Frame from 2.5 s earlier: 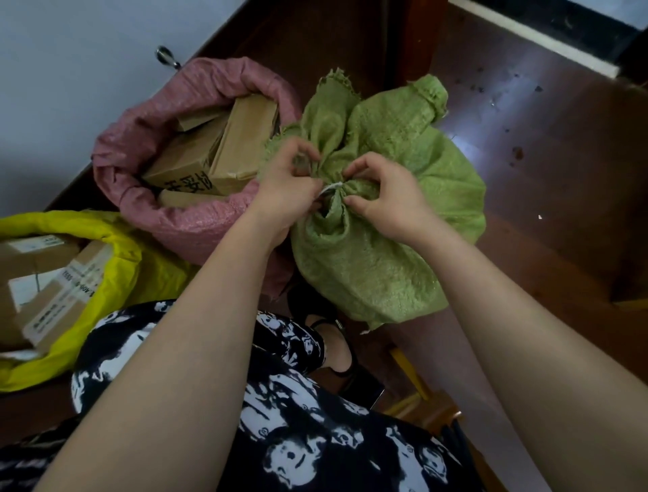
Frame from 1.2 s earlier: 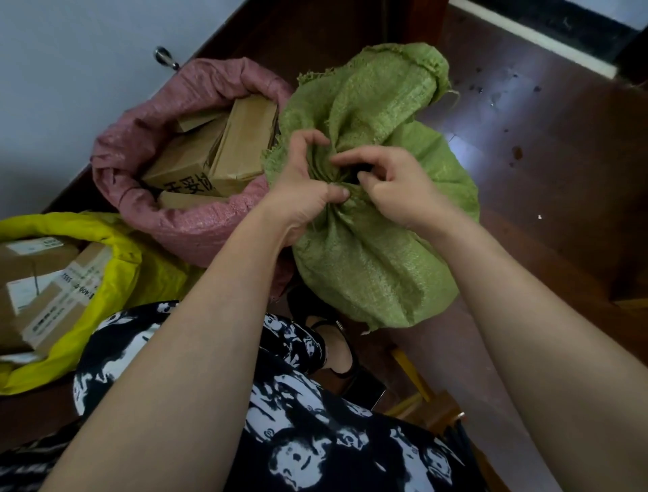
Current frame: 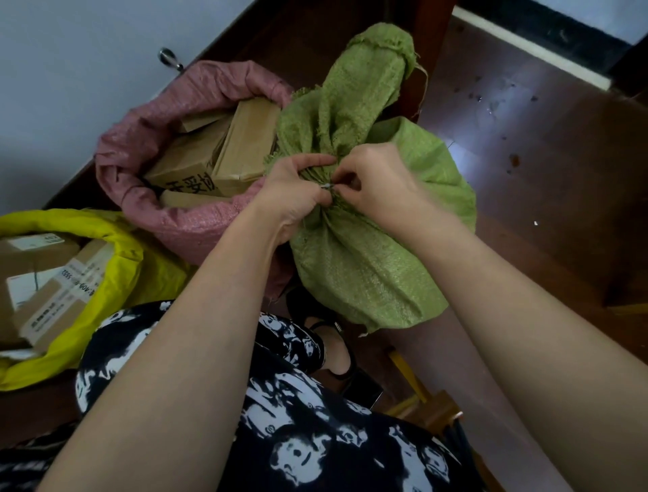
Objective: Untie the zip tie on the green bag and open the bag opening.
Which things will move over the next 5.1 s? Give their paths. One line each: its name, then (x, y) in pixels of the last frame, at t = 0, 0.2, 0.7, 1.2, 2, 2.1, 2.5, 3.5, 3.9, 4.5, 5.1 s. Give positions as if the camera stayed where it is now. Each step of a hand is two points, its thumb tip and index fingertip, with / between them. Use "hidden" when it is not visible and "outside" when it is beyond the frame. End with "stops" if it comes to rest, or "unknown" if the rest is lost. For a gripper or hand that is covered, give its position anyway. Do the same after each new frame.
white zip tie: (327, 186) (328, 186) (340, 176) (339, 176) (336, 172) (336, 172) (343, 164) (341, 158) (345, 157) (336, 156) (344, 152)
left hand: (329, 206)/(334, 163) (330, 207)/(335, 166) (344, 182)/(343, 167) (339, 178)/(336, 173) (337, 176)/(331, 170) (338, 177)/(333, 170) (340, 171)/(338, 166) (339, 163)/(336, 160) (340, 163)/(338, 159) (339, 165)/(331, 152) (339, 160)/(334, 157)
right hand: (334, 182)/(330, 178) (335, 184)/(333, 180) (346, 177)/(343, 172) (343, 176)/(343, 173) (347, 172)/(345, 168) (347, 172)/(346, 169) (351, 164)/(353, 163) (348, 154)/(347, 151) (350, 158)/(347, 150) (348, 148)/(345, 148) (354, 150)/(357, 147)

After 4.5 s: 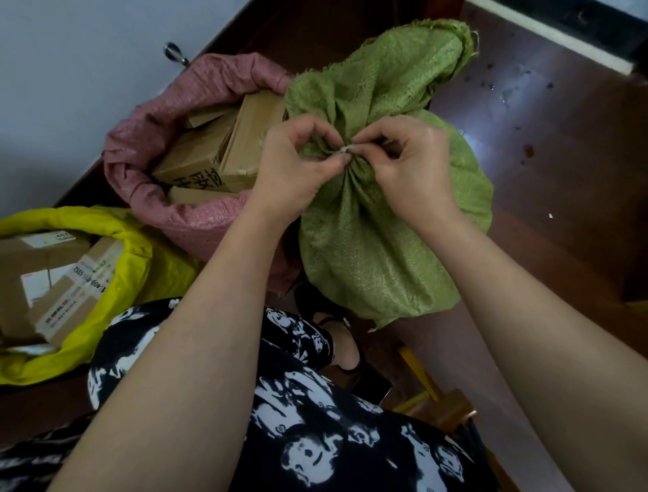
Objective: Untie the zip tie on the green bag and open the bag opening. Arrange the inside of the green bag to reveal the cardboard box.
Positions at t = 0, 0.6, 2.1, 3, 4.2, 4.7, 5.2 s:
green woven sack: (383, 181) (384, 183) (356, 194) stops
white zip tie: (345, 149) (353, 144) (289, 152) hidden hidden hidden hidden
left hand: (349, 158)/(339, 145) (348, 153)/(343, 150) (249, 127)/(251, 126) unknown
right hand: (357, 141)/(354, 140) (364, 142)/(367, 139) (396, 128)/(397, 99) unknown

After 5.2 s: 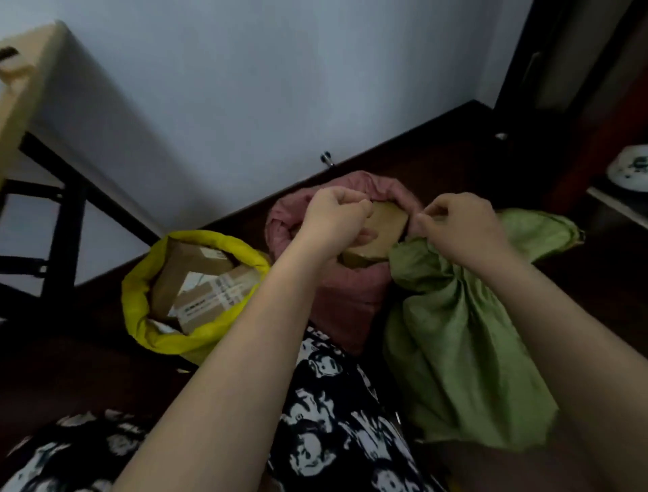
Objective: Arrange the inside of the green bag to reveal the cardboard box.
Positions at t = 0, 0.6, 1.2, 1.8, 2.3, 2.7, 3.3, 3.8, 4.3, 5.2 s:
green woven sack: (471, 335) (476, 325) (470, 309) (480, 298) (534, 327) (511, 339) (510, 335) (513, 333) (545, 325) (537, 335)
left hand: (366, 205)/(368, 203) (416, 261)/(405, 269) (403, 289)/(421, 266) (383, 281)/(393, 276) (471, 315)/(476, 257) (474, 294)/(486, 284) (403, 234)/(400, 230) (495, 250)/(434, 214) (397, 254)/(415, 246) (384, 206)/(392, 197)
right hand: (419, 213)/(421, 215) (462, 281)/(471, 265) (478, 244)/(443, 266) (520, 258)/(495, 245) (539, 221)/(530, 190) (468, 263)/(466, 268) (604, 365)/(603, 349) (500, 294)/(506, 276) (575, 261)/(580, 287) (574, 232)/(564, 247)

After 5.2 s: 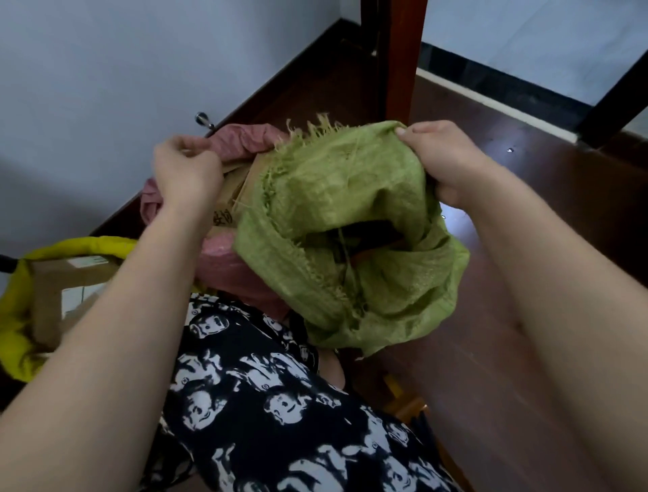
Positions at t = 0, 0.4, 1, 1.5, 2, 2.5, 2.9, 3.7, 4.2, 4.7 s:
green woven sack: (354, 238) (365, 242) (351, 258) (365, 267) (357, 271) (362, 270) (368, 271) (360, 260) stops
left hand: (210, 155)/(214, 143) (325, 183)/(324, 186) (282, 169)/(295, 163) (364, 206)/(348, 185) (315, 173)/(326, 176) (325, 191)/(329, 155) (329, 192)/(344, 189) (356, 186)/(354, 189) (345, 183)/(352, 181) (365, 215)/(353, 184)
right hand: (390, 131)/(383, 148) (400, 123)/(399, 108) (350, 176)/(345, 176) (363, 145)/(358, 153) (364, 207)/(363, 172) (389, 178)/(382, 192) (395, 232)/(395, 206) (398, 200)/(390, 203) (423, 194)/(416, 180) (369, 178)/(370, 187)

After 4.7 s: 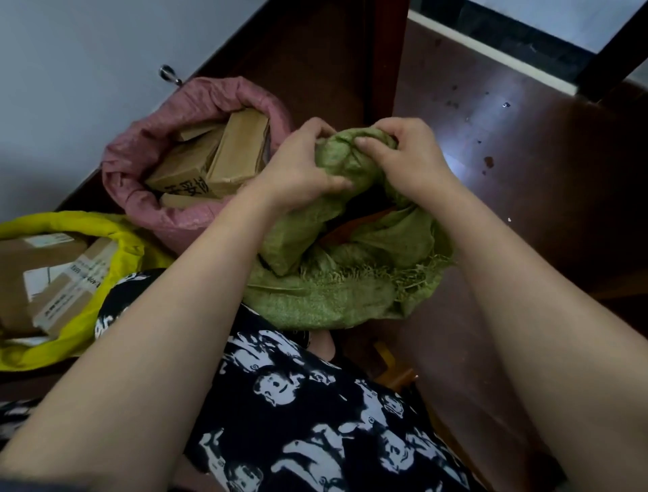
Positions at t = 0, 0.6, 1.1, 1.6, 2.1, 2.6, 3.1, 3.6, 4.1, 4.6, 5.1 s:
green woven sack: (349, 233) (356, 226) (356, 237) (356, 235) (359, 237) (354, 228) (360, 230) (350, 219) (344, 216) (346, 224) (348, 221)
left hand: (353, 179)/(339, 143) (292, 151)/(309, 156) (317, 202)/(301, 166) (287, 182)/(308, 172) (328, 197)/(323, 174) (270, 181)/(282, 173) (310, 197)/(306, 188) (263, 165)/(290, 164) (221, 159)/(250, 154) (290, 207)/(307, 203) (287, 212)/(304, 210)
right hand: (356, 136)/(357, 146) (418, 150)/(416, 134) (344, 145)/(346, 155) (373, 130)/(372, 134) (344, 128)/(351, 167) (371, 115)/(372, 118) (349, 118)/(354, 156) (333, 114)/(347, 114) (334, 198)/(334, 191) (328, 182)/(348, 196) (380, 230)/(406, 223)

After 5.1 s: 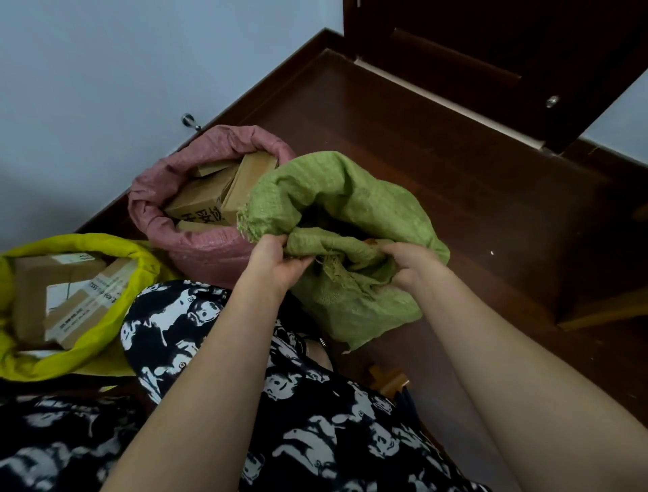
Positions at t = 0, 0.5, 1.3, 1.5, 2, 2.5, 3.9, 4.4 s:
green woven sack: (346, 246) (345, 240) (360, 236) (361, 230) (368, 231) (368, 234) (353, 234) (368, 236)
left hand: (294, 234)/(308, 234) (260, 222)/(271, 212) (284, 239)/(291, 233) (284, 224)/(299, 219) (302, 205)/(295, 213) (280, 218)/(299, 211) (278, 203)/(293, 221) (344, 180)/(334, 183)
right hand: (374, 254)/(397, 250) (441, 217)/(429, 213) (437, 205)/(430, 203) (439, 221)/(424, 209) (417, 200)/(421, 207) (459, 211)/(432, 219) (395, 164)/(386, 173) (396, 153)/(384, 160)

